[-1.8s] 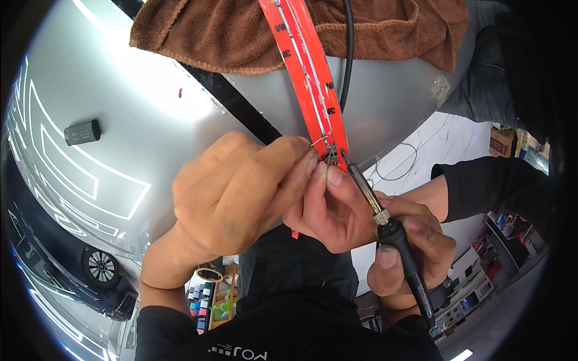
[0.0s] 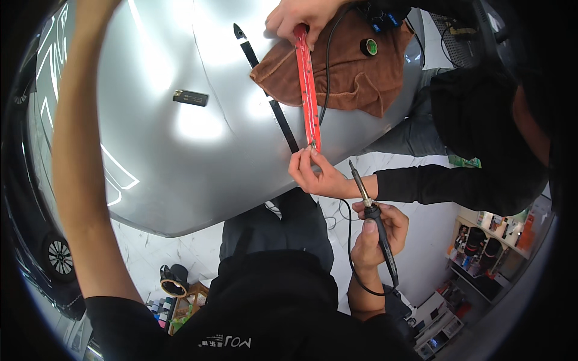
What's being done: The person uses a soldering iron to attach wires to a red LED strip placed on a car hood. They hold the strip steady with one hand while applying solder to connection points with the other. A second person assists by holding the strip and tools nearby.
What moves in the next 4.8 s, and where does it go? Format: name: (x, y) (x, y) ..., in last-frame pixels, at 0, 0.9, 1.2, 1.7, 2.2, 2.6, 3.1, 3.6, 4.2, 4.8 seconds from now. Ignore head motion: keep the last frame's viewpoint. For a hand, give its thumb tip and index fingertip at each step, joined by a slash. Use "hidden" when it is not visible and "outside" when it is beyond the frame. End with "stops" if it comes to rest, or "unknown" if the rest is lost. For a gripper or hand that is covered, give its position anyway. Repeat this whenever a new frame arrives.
black soldering iron: (371, 211) (386, 161) (385, 161) (378, 165) (381, 166) (381, 166) (382, 166) (382, 167) (385, 161) (373, 141)
right hand: (364, 223)/(383, 207) (387, 174)/(390, 145) (383, 177)/(393, 148) (377, 184)/(387, 154) (379, 185)/(389, 154) (379, 183)/(389, 154) (381, 184)/(389, 154) (380, 184)/(388, 155) (387, 173)/(389, 148) (386, 148)/(368, 123)

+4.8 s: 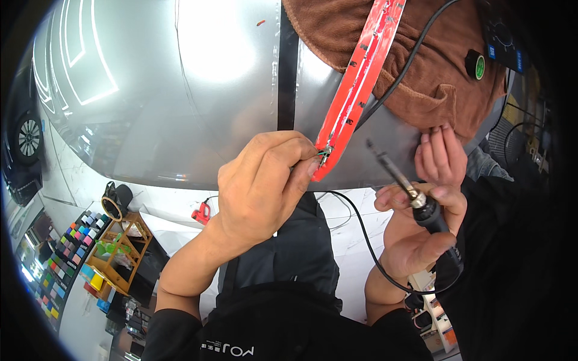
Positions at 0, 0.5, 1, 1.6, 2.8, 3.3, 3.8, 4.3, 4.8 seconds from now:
black soldering iron: (426, 210) (427, 194) (421, 208) (406, 207) (397, 207) stops
left hand: (308, 157)/(304, 148) (312, 155)/(306, 146) (316, 155)/(307, 146) (317, 154)/(308, 147) (323, 156)/(312, 148) (323, 157)/(312, 148) unknown
right hand: (442, 244)/(433, 172) (424, 221)/(433, 176) (423, 222)/(439, 205) (390, 228)/(417, 203) (385, 235)/(409, 206) (381, 228)/(406, 205) (385, 235)/(410, 209) (382, 226)/(407, 201) (381, 228)/(408, 204)

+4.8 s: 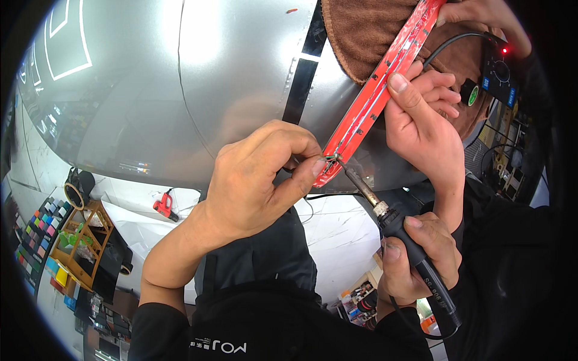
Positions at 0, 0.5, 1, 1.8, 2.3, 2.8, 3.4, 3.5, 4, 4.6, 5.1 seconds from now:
right hand: (374, 238)/(406, 217) (379, 234)/(409, 215) (388, 238)/(409, 212) (386, 237)/(406, 211) (374, 243)/(400, 217) (370, 239)/(399, 220) (374, 241)/(398, 222) (374, 242)/(398, 222) (373, 243)/(396, 223) (373, 247)/(397, 226) (366, 240)/(393, 220)

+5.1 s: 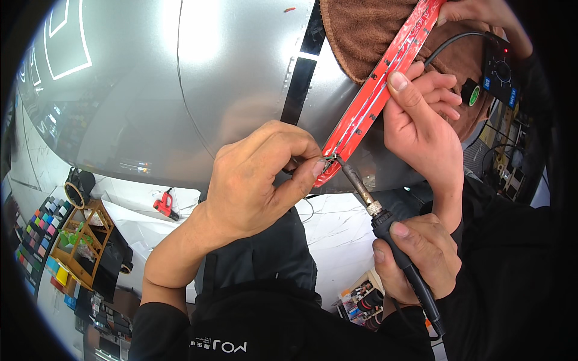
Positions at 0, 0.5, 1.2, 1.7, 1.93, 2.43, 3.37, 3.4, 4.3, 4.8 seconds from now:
black soldering iron: (383, 223) (390, 222) (392, 225) (391, 225) (391, 224) (391, 223) (411, 227) (410, 227) (402, 201) (399, 187)
right hand: (365, 241)/(391, 221) (373, 248)/(400, 223) (376, 249)/(403, 228) (379, 246)/(405, 225) (380, 246)/(406, 225) (382, 245)/(409, 223) (393, 247)/(426, 226) (392, 247)/(426, 226) (418, 218)/(417, 195) (415, 197)/(413, 178)

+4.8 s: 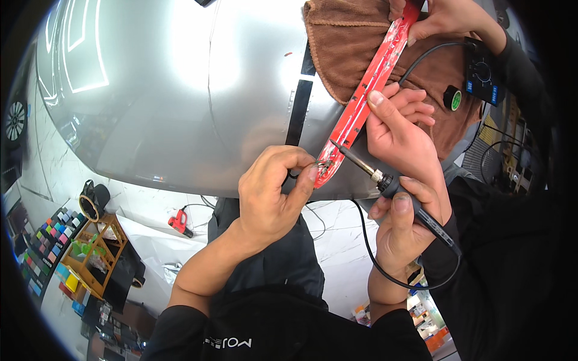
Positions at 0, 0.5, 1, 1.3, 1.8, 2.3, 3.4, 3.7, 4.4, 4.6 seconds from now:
black soldering iron: (388, 185) (387, 192) (385, 190) (384, 191) (383, 190) (382, 191) stops
right hand: (401, 191)/(401, 177) (404, 198)/(394, 176) (404, 191)/(386, 168) (407, 190)/(388, 161) (401, 187)/(388, 163) (396, 182)/(390, 162) (395, 199)/(395, 182) (396, 204)/(392, 188) (397, 190)/(389, 181) (394, 202)/(390, 192)

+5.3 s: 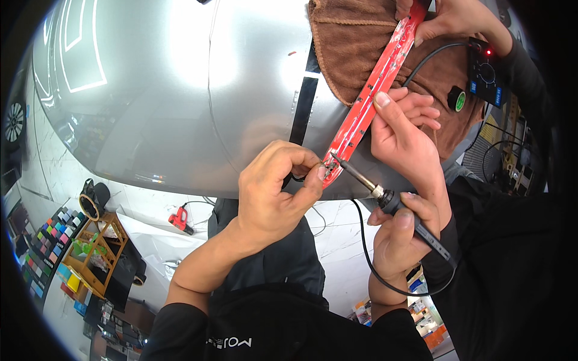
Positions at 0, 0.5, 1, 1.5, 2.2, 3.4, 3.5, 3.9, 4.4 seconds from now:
black soldering iron: (388, 201) (374, 218) (378, 219) (372, 225) (376, 202) (379, 205) (379, 205) (372, 201) (367, 197)
left hand: (316, 167)/(311, 163) (322, 165)/(315, 159) (322, 169)/(320, 163) (320, 168)/(318, 158) (317, 166)/(315, 157) (315, 166)/(314, 156) (313, 165)/(310, 153) (309, 162)/(304, 150) (310, 162)/(307, 149)
right hand: (394, 214)/(400, 195) (360, 233)/(389, 213) (366, 233)/(391, 215) (357, 239)/(384, 221) (389, 212)/(385, 199) (387, 217)/(389, 199) (388, 218)/(390, 199) (379, 217)/(384, 196) (370, 209)/(377, 192)

